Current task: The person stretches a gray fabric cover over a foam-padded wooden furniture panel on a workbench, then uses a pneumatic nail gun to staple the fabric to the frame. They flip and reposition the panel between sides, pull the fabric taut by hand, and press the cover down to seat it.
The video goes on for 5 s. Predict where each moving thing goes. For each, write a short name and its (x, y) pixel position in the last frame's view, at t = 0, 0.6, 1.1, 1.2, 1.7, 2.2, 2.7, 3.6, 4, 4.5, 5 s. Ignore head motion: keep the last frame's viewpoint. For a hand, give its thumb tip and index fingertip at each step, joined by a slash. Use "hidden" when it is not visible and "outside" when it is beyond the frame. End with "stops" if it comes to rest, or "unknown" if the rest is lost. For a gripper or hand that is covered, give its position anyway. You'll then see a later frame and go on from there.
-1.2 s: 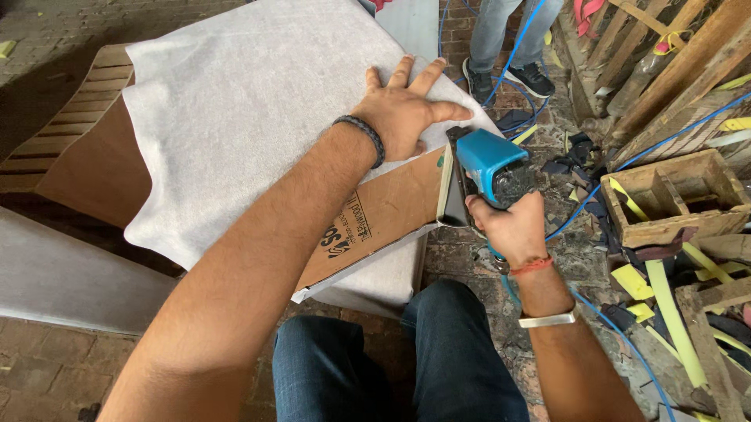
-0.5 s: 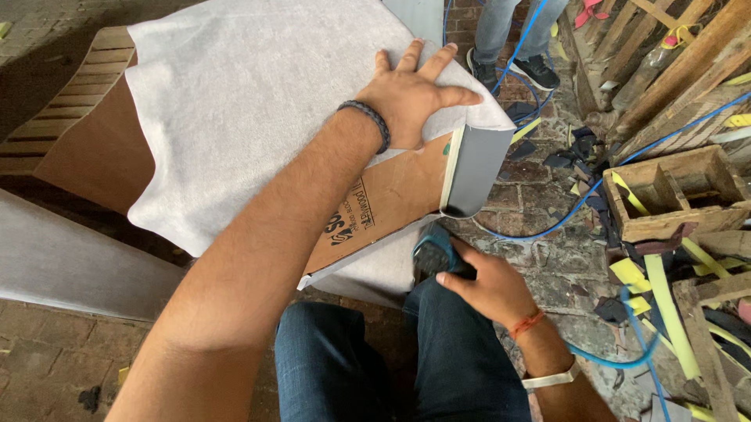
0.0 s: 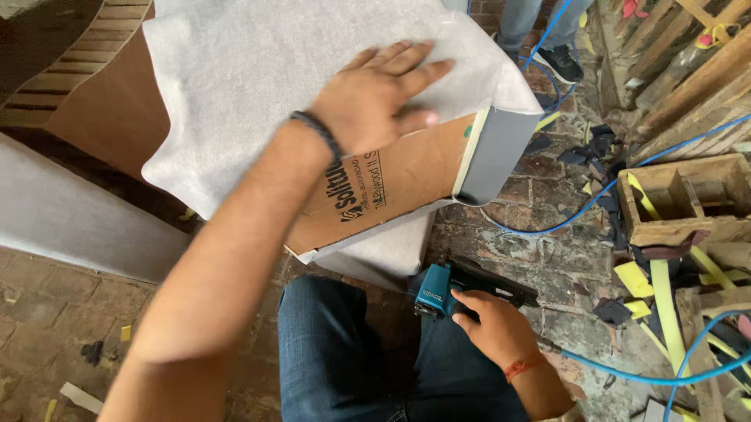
blue pneumatic staple gun: (452, 291) (412, 289) (412, 289) (412, 289) (437, 295) (473, 227) (463, 177) (323, 218) (291, 225) (302, 224) (431, 269)
gray fabric cover: (293, 76) (328, 50) (319, 38) (316, 42) (311, 69) (314, 48) (314, 48) (331, 60) (357, 47) (354, 51) (351, 67)
left hand: (428, 121)/(441, 65) (307, 84)/(303, 44) (402, 110)/(422, 58) (403, 126)/(439, 76) (398, 138)/(456, 78) (401, 139)/(456, 76) (384, 151)/(454, 76) (358, 5)/(402, 2) (292, 78)/(305, 54) (293, 68)/(305, 47) (275, 106)/(278, 76)
right hand: (455, 317)/(453, 290) (393, 134)/(384, 165) (393, 154)/(387, 185) (391, 148)/(384, 176) (434, 325)/(454, 261) (458, 252)/(468, 240) (444, 203)/(452, 195) (344, 235)/(349, 194) (313, 239)/(323, 202) (331, 237)/(330, 206) (437, 293)/(438, 248)

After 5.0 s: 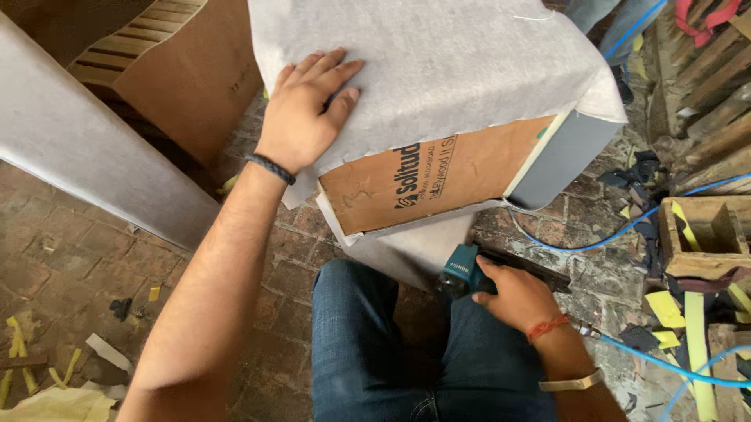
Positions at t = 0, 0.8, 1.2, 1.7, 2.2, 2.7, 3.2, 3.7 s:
blue pneumatic staple gun: (472, 272) (484, 290) (486, 286) (486, 286) (486, 286) hidden hidden hidden
gray fabric cover: (428, 64) (414, 48) (408, 30) (395, 29) (395, 36) (399, 47) (406, 55) (412, 64)
padded wooden furniture frame: (434, 170) (434, 170) (434, 170) (434, 170) (434, 170) (434, 170) (413, 148) (356, 129)
left hand: (350, 95)/(355, 67) (296, 125)/(311, 108) (297, 119)/(314, 103) (297, 141)/(312, 124) (344, 46)/(333, 10) outside outside outside
right hand: (471, 297)/(476, 253) (484, 321)/(487, 290) (481, 210)/(489, 178) (431, 62)/(442, 26) (433, 61)/(442, 27) (385, 89)/(394, 53) (402, 90)/(402, 59) (514, 31)/(494, 33)

